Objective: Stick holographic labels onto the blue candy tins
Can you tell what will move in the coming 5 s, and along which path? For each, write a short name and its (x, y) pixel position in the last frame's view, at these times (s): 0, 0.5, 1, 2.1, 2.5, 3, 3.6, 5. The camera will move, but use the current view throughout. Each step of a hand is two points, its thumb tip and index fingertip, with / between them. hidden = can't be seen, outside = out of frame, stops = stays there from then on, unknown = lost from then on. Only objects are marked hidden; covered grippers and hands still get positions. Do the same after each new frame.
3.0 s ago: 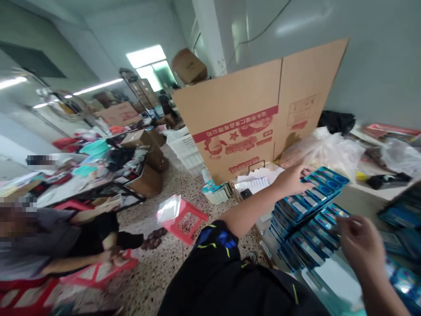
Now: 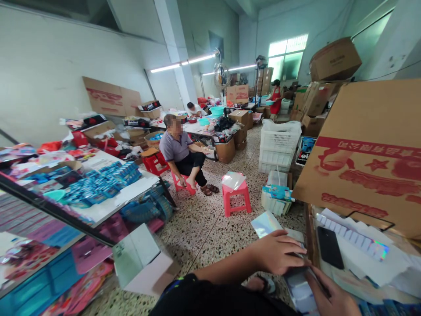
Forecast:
holographic label sheet: (291, 268) (290, 273) (290, 276) outside outside stops

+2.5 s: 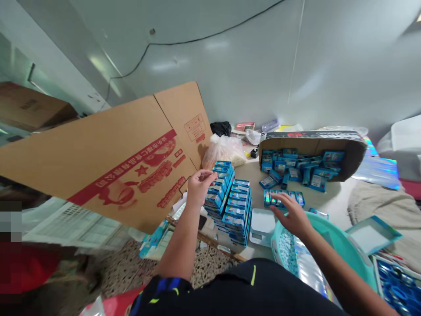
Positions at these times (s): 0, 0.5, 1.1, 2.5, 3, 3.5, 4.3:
holographic label sheet: (309, 268) (309, 268) (309, 268) (309, 268) (309, 268) (312, 251) (268, 197)
holographic label strip: (230, 173) (222, 173) (221, 173) (222, 177) hidden hidden hidden
right hand: (273, 207)/(270, 197) (225, 171)/(226, 170) (225, 169)/(227, 170) (224, 175)/(233, 177) (313, 204)/(317, 201) (339, 262)/(331, 242) unknown

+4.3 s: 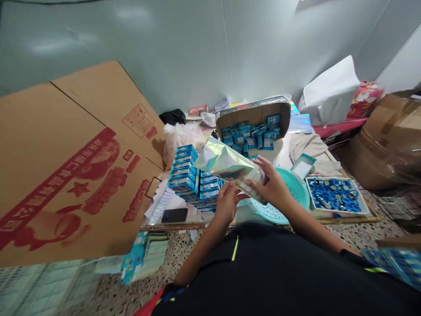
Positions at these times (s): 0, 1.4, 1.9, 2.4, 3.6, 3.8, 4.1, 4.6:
holographic label sheet: (232, 166) (228, 217) hidden hidden hidden hidden hidden (280, 192)
holographic label strip: hidden hidden (212, 226) (196, 203) (187, 155) (189, 156) (188, 159) hidden
left hand: (235, 181)/(240, 183) (229, 217)/(228, 211) (208, 241)/(203, 229) (189, 205)/(176, 196) (183, 154)/(183, 157) (185, 157)/(183, 157) (182, 159)/(178, 151) (193, 154)/(181, 147)

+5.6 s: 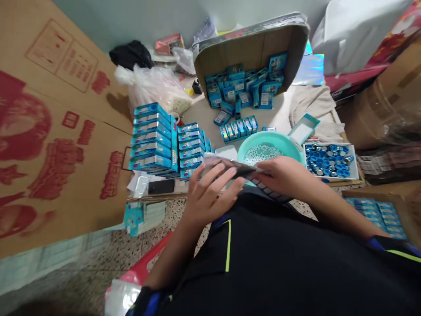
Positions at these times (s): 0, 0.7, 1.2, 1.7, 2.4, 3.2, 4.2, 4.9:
holographic label sheet: (245, 173) (245, 157) (233, 172) (225, 161) (231, 151) (220, 161) (211, 177) (212, 184)
left hand: (236, 189)/(239, 183) (229, 176)/(232, 173) (221, 171)/(226, 165) (218, 183)/(218, 183) (220, 176)/(221, 175) (219, 170)/(219, 166) (199, 187)/(205, 182) (202, 191)/(205, 190)
right hand: (253, 176)/(259, 180) (252, 164)/(251, 167) (233, 177)/(236, 183) (234, 165)/(236, 170) (239, 156)/(236, 140) (233, 165)/(221, 149) (229, 178)/(220, 166) (220, 194)/(212, 171)

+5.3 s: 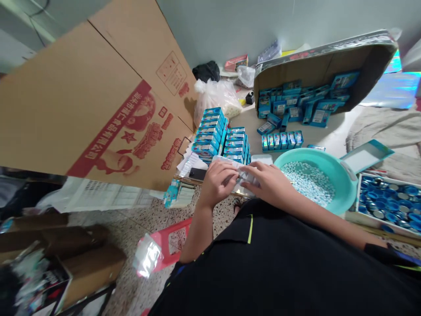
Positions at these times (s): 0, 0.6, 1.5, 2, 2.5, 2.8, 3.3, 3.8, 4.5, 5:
holographic label sheet: (241, 176) (241, 183) (247, 190) (246, 187) (246, 190) (255, 187) (281, 184) (294, 183) (311, 183) (311, 183)
holographic label strip: hidden hidden hidden hidden (206, 186) (213, 183) (219, 163) (218, 156) (210, 186) (205, 187)
holographic label strip: hidden hidden hidden hidden hidden hidden hidden hidden (225, 153) (209, 162)
left hand: (235, 176)/(238, 176) (241, 193)/(236, 190) (246, 190)/(240, 183) (238, 188)/(241, 188) (219, 177)/(223, 179) (224, 179)/(225, 174) (232, 168)/(225, 153) (223, 158)/(218, 150) (210, 180)/(204, 176) (192, 183)/(200, 182)
right hand: (242, 182)/(239, 168) (243, 191)/(240, 188) (247, 194)/(244, 189) (242, 186)/(241, 189) (255, 182)/(252, 186) (261, 180)/(261, 180) (289, 173)/(296, 168) unknown

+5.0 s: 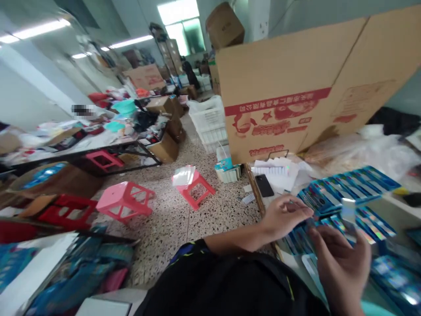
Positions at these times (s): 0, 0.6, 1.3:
holographic label strip: (309, 221) (322, 217) (403, 159)
holographic label strip: (349, 216) (352, 235) outside
left hand: (314, 210)/(304, 209) (310, 212)/(306, 206) (387, 158)/(402, 150)
right hand: (311, 229)/(342, 220) (326, 228)/(360, 238) (408, 173)/outside

